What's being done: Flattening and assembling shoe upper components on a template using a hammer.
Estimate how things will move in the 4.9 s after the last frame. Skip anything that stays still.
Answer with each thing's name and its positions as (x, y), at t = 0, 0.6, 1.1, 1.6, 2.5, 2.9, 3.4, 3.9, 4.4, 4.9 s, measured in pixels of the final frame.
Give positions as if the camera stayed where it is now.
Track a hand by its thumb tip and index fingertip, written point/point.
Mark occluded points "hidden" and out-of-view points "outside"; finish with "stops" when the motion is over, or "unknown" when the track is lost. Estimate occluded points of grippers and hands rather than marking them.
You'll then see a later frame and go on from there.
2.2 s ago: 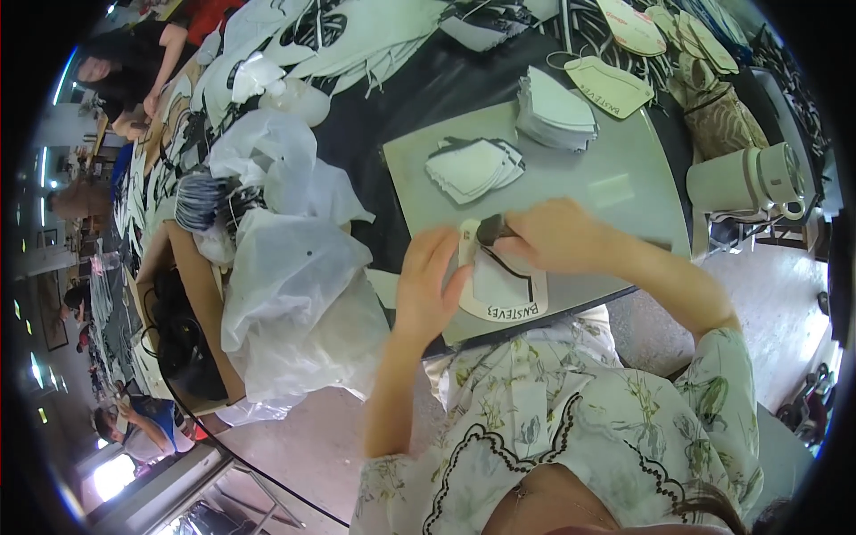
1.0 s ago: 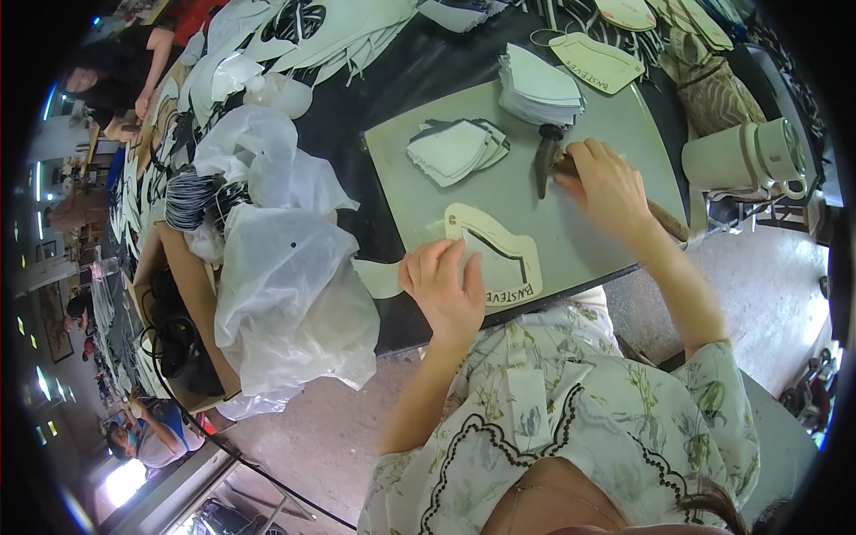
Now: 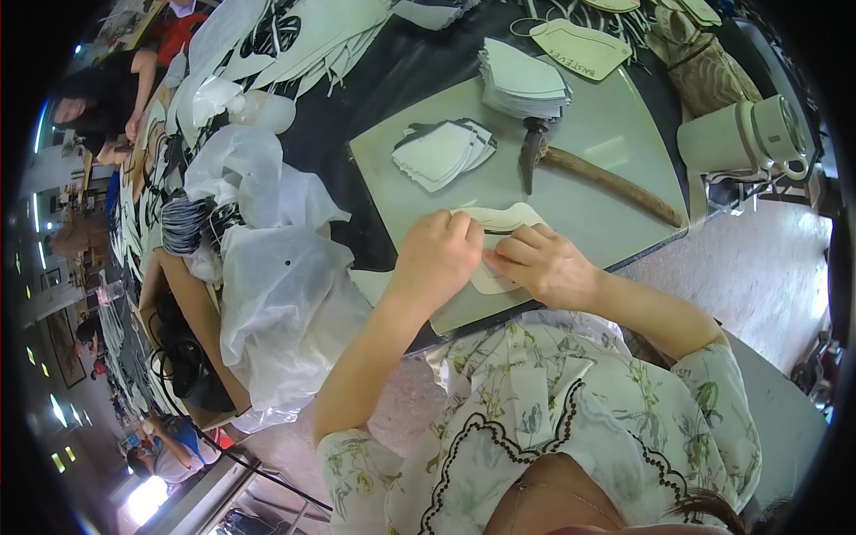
wooden-handled hammer: (588, 171) (588, 171) (588, 171) (588, 171) (561, 227) (560, 226) (556, 216) (554, 217) (559, 208) (555, 208)
left hand: (459, 247)/(461, 238) (473, 233)/(471, 223) (472, 246)/(470, 233) (473, 258)/(472, 236) (473, 258)/(471, 234) (474, 260)/(471, 235) (474, 258)/(467, 239) (470, 253)/(445, 209) (467, 245)/(442, 187) (463, 245)/(440, 184)
right hand: (514, 273)/(494, 257) (516, 275)/(491, 257) (521, 272)/(493, 252) (518, 267)/(488, 234) (533, 239)/(554, 226) (536, 244)/(557, 230) (525, 235)/(545, 219) (512, 232)/(535, 216) (513, 222)/(539, 207) (514, 222)/(537, 206)

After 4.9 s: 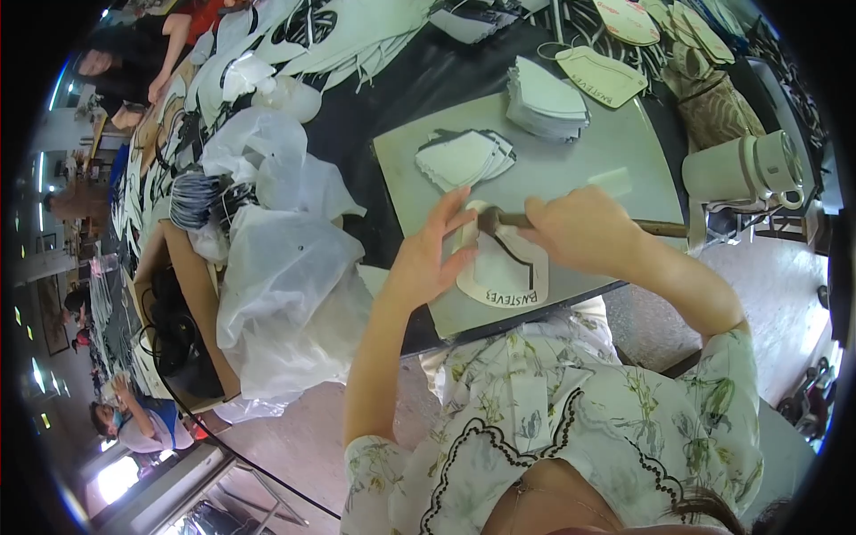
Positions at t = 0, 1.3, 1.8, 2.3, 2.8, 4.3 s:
wooden-handled hammer: (564, 223) (554, 223) (584, 243) (579, 223) (565, 239) (561, 217)
white shoe piece with black edge: (499, 263) (407, 282) stops
white shoe piece with black edge: hidden (451, 161) (453, 157) (466, 183) (456, 238) (497, 250)
left hand: (474, 252)/(459, 190) (360, 274)/(351, 271) (454, 161)/(432, 132) (472, 200)/(458, 180) (462, 246)/(446, 222) (501, 253)/(500, 223)
right hand: (526, 233)/(548, 220) (531, 219)/(541, 230) (564, 246)/(571, 260) (559, 220)/(566, 232) (542, 229)/(546, 241) (536, 213)/(546, 227)

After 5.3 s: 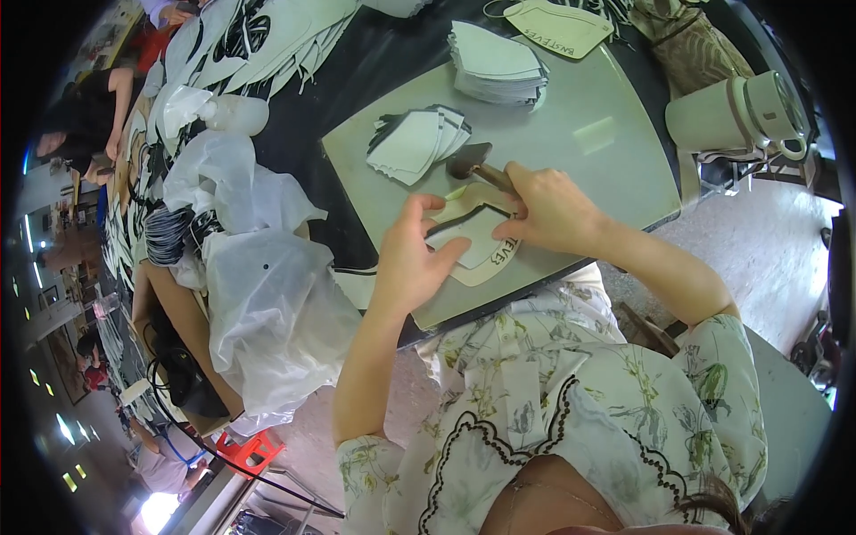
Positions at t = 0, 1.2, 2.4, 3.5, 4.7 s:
wooden-handled hammer: (519, 194) (537, 187) (523, 189) (570, 217) (561, 219)
white shoe piece with black edge: (469, 237) (480, 241) stops
left hand: (466, 242)/(441, 211) (469, 241)/(460, 220) (476, 235)/(469, 217) (485, 243)/(483, 222) (465, 247)/(462, 230)
right hand: (500, 233)/(521, 197) (521, 216)/(530, 197) (505, 219)/(521, 187) (537, 227)/(566, 216) (529, 231)/(557, 215)

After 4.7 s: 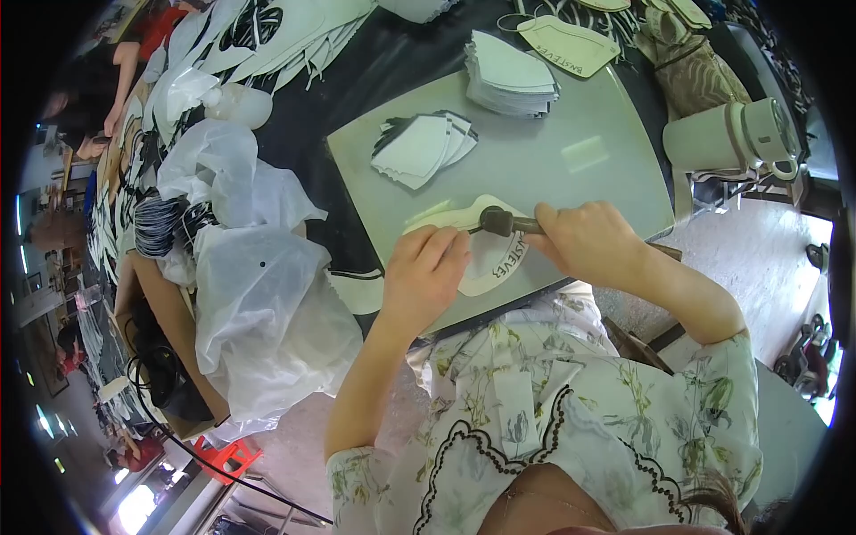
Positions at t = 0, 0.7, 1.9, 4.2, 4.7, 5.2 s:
wooden-handled hammer: (562, 231) (552, 235) (538, 243) (515, 229) stops
cream lettered template: (476, 246) (471, 246) (467, 245) (461, 243) (458, 246) (449, 242)
white shoe piece with black edge: (483, 253) (471, 257) (465, 261) (459, 250) (459, 257) (444, 283)
left hand: (465, 255)/(464, 237) (452, 260)/(449, 238) (460, 264)/(450, 237) (442, 247)/(424, 239) (440, 241)/(423, 226) (424, 261)/(418, 260)
right hand: (530, 241)/(558, 227) (519, 249)/(547, 234) (506, 253)/(535, 238) (489, 225)/(506, 241) stops

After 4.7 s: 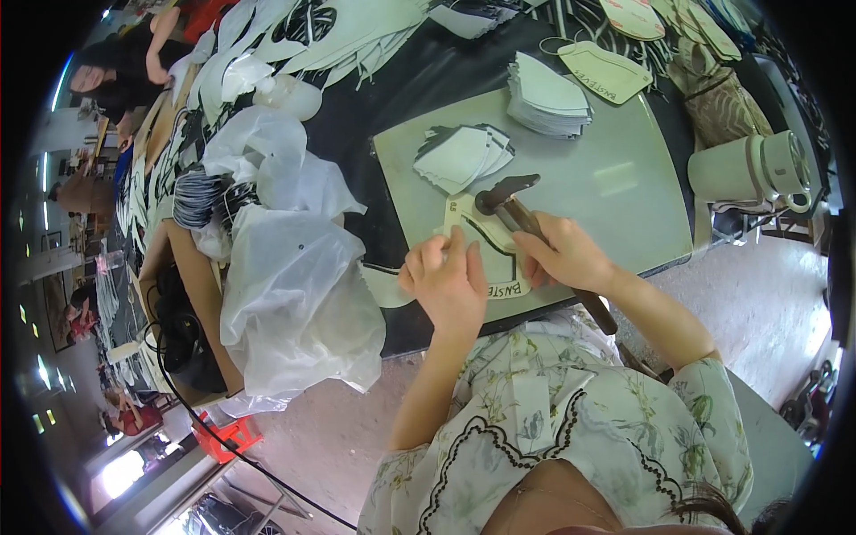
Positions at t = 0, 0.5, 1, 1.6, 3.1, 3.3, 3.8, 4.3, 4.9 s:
wooden-handled hammer: (538, 243) (540, 240) (585, 235) (576, 230) (561, 238) (559, 238) (569, 236) (597, 267) (595, 261)
cream lettered template: (487, 251) (479, 246) (488, 247) (488, 247) (513, 263) (509, 262) (510, 259) (506, 265) (503, 264)
white shoe piece with black edge: (487, 259) (477, 276) (436, 283) (394, 290) stops
white shoe piece with black edge: hidden (453, 158) (453, 158) (447, 180) (508, 267) (505, 268) (511, 269) (511, 276) (518, 275)
left hand: (469, 246)/(455, 229) (454, 261)/(448, 259) (412, 225)/(391, 211) (432, 190)/(424, 185) (509, 263)/(512, 241) (498, 265)/(488, 237) (494, 274)/(489, 244) (502, 265)/(504, 246) (508, 277)/(517, 250)
right hand: (519, 236)/(530, 249) (518, 234)/(535, 248) (561, 232)/(567, 242) (550, 222)/(552, 243) (538, 265)/(562, 243) (536, 270)/(557, 239) (542, 248)/(566, 234) (562, 270)/(591, 266) (562, 264)/(595, 259)

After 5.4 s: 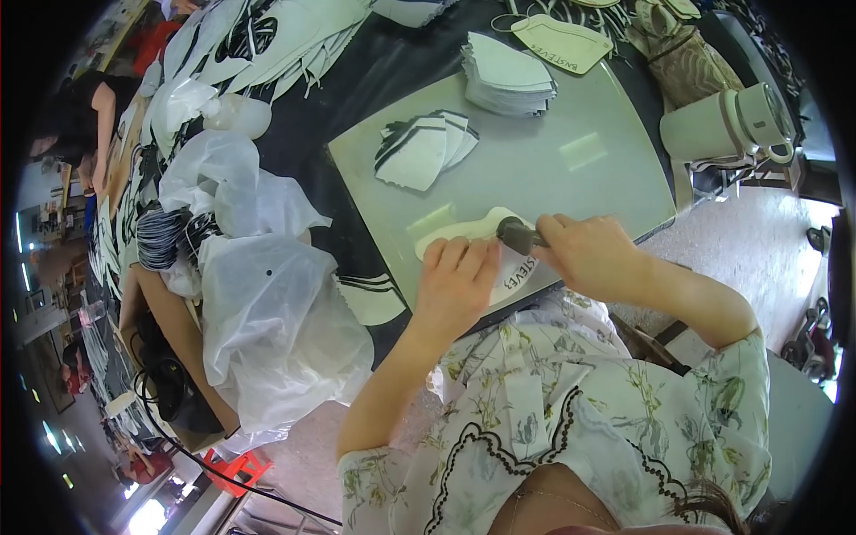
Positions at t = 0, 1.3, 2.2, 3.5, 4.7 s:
wooden-handled hammer: (568, 247) (562, 242) (553, 245) (539, 234) (537, 231)
white shoe piece with black edge: (495, 266) (490, 271) (487, 270) (477, 266) (478, 267)
left hand: (485, 269)/(493, 243) (476, 272)/(473, 254) (469, 280)/(467, 259) (453, 274)/(452, 254) (445, 264)/(439, 257)
right hand: (532, 254)/(555, 236) (521, 255)/(542, 235) (510, 256)/(535, 238) (496, 252)/(518, 233) (493, 251)/(515, 230)

